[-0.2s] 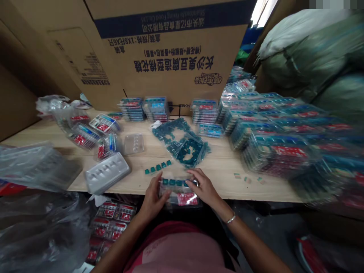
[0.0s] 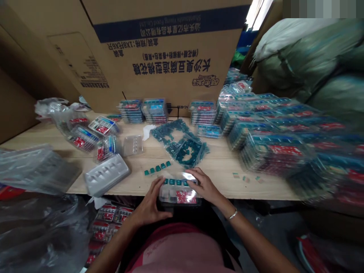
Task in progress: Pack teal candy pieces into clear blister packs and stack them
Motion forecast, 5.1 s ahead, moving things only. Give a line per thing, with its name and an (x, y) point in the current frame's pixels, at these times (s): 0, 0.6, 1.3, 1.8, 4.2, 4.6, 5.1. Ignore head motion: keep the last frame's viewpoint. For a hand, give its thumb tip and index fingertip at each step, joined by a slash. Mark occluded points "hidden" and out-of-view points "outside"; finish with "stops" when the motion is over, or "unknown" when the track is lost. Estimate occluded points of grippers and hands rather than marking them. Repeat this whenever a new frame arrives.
clear blister pack with red packet and blue tool: (179, 193) (182, 192) (183, 188) (188, 190) (211, 126) stops
clear blister pack with red packet and blue tool: (107, 149) (107, 149) (107, 149) (107, 149) (134, 164) (189, 197) (193, 187)
clear strip tray of five teal candies: (178, 182) (181, 184) (182, 183) (187, 188) hidden hidden hidden
left hand: (172, 211)/(166, 179) (169, 204)/(173, 189) (173, 202)/(173, 187) (176, 208)/(179, 194) (148, 179)/(133, 162) (174, 203)/(170, 187) (174, 190)/(171, 187)
right hand: (189, 180)/(184, 171) (189, 185)/(181, 176) (198, 186)/(194, 177) (190, 210)/(184, 199) (154, 186)/(155, 166) (190, 182)/(185, 176) (182, 187)/(181, 190)

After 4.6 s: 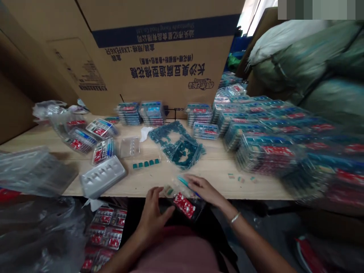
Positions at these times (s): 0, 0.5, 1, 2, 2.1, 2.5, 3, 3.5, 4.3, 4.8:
clear blister pack with red packet and blue tool: (185, 199) (188, 188) (188, 187) (178, 188) (179, 188) (168, 189) (161, 193) (163, 186) stops
clear strip tray of five teal candies: (146, 163) (146, 163) (146, 163) (145, 169) (147, 169) (146, 182) (151, 184) (169, 193) (161, 178) (162, 182)
left hand: (170, 204)/(165, 189) (170, 192)/(167, 189) (169, 192)/(169, 191) (143, 179)/(147, 181) (142, 182)/(148, 182) (141, 198)/(147, 195) (143, 204)/(151, 198) (150, 199)/(148, 193) (145, 185)/(146, 176) (148, 189)/(151, 178)
right hand: (186, 183)/(180, 177) (178, 188)/(177, 191) (174, 191)/(173, 193) (177, 203)/(170, 200) (177, 204)/(171, 199) (164, 205)/(160, 202) (166, 187)/(157, 183) (190, 199)/(177, 195) (171, 176)/(167, 173) (170, 190)/(167, 184)

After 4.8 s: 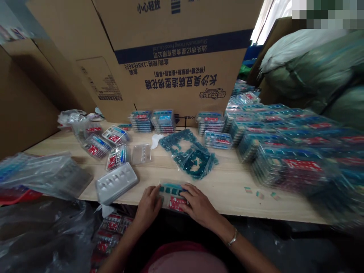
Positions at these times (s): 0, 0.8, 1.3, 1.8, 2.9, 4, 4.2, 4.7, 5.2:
clear blister pack with red packet and blue tool: (174, 198) (177, 204) (177, 202) (176, 202) (174, 200) (167, 193) (169, 194) stops
clear strip tray of five teal candies: (175, 192) (177, 195) (177, 194) (177, 193) (175, 192) (167, 187) (168, 188) (171, 190) (172, 191)
left hand: (159, 197)/(162, 186) (168, 194)/(169, 194) (169, 194)/(169, 194) (169, 194)/(170, 193) (162, 189)/(160, 187) (160, 185)/(156, 175) (164, 188)/(157, 177) stops
right hand: (182, 201)/(179, 194) (182, 191)/(182, 189) (177, 187)/(182, 190) (210, 181)/(208, 184) (181, 220)/(179, 199) (168, 197)/(168, 190) (172, 185)/(173, 184) (172, 182)/(171, 183) (165, 184)/(165, 180)

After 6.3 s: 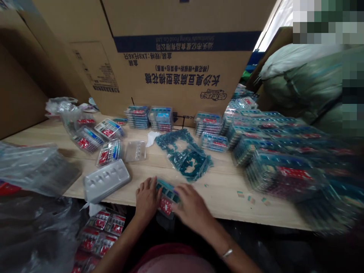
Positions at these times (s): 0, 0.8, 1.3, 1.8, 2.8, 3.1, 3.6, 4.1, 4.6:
clear blister pack with red packet and blue tool: (166, 199) (209, 137) (211, 141) (216, 140) stops
clear plastic strip tray: (136, 150) (136, 150) (136, 150) (134, 151) (135, 152) (136, 148) (162, 194) (173, 189) (174, 190)
handful of teal candies: hidden hidden hidden hidden hidden (179, 159) (202, 166) (204, 189) (207, 192)
left hand: (158, 189)/(155, 179) (152, 190)/(152, 193) (149, 194)/(152, 199) (146, 151)/(140, 150) (142, 151)/(140, 150) (143, 146)/(141, 146) (149, 213)/(160, 206) (161, 201)/(161, 198) (209, 205)/(210, 189)
right hand: (177, 206)/(174, 193) (217, 147)/(209, 138) (208, 148)/(211, 140) unknown

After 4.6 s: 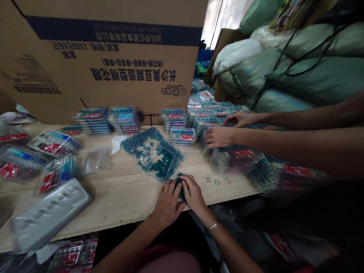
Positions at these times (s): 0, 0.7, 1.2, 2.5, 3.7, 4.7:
clear plastic strip tray: (147, 197) (149, 199) (140, 203) (137, 201) (141, 199) (127, 204)
handful of teal candies: (180, 188) (178, 192) (178, 192) (176, 193) (173, 192) (173, 192)
teal candy piece: hidden (186, 177) (142, 198) stops
teal candy piece: hidden hidden hidden hidden (158, 202) (140, 198)
left hand: (183, 201)/(182, 185) (146, 209)/(147, 208) (141, 216)/(145, 213) (173, 203)/(178, 194) (136, 201)/(139, 199) (143, 244)/(144, 244)
right hand: (186, 181)/(180, 178) (187, 178)/(185, 176) (142, 200)/(139, 204) (182, 197)/(177, 200) (161, 207)/(154, 204) (143, 248)/(151, 239)

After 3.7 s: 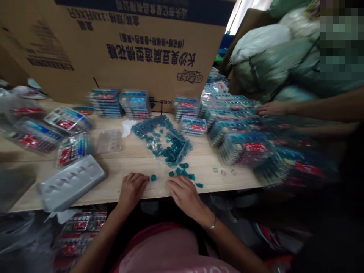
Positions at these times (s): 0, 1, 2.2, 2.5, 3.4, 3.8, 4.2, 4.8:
clear plastic strip tray: (152, 179) (140, 182) (140, 182) (140, 182) (140, 182) (138, 182) (144, 179) (144, 179)
teal candy piece: (168, 183) (153, 178) stops
teal candy piece: hidden (158, 212) (147, 208) (145, 208) (141, 188) (141, 184) (141, 180) (141, 180)
teal candy piece: hidden (170, 176) (170, 176) (170, 176) (170, 176) (170, 176) (166, 179) (161, 182)
left hand: (147, 181)/(149, 179) (157, 215)/(157, 216) (150, 208)/(148, 204) (149, 207)/(147, 203) (134, 191)/(133, 191) (131, 188)/(133, 189) (128, 187)/(131, 187) (131, 195)/(130, 203)
right hand: (172, 187)/(165, 184) (157, 218)/(163, 213) (148, 209)/(152, 207) (148, 207)/(151, 207) (145, 190)/(145, 192) (138, 184)/(139, 183) (166, 178)/(164, 181) (160, 182)/(158, 183)

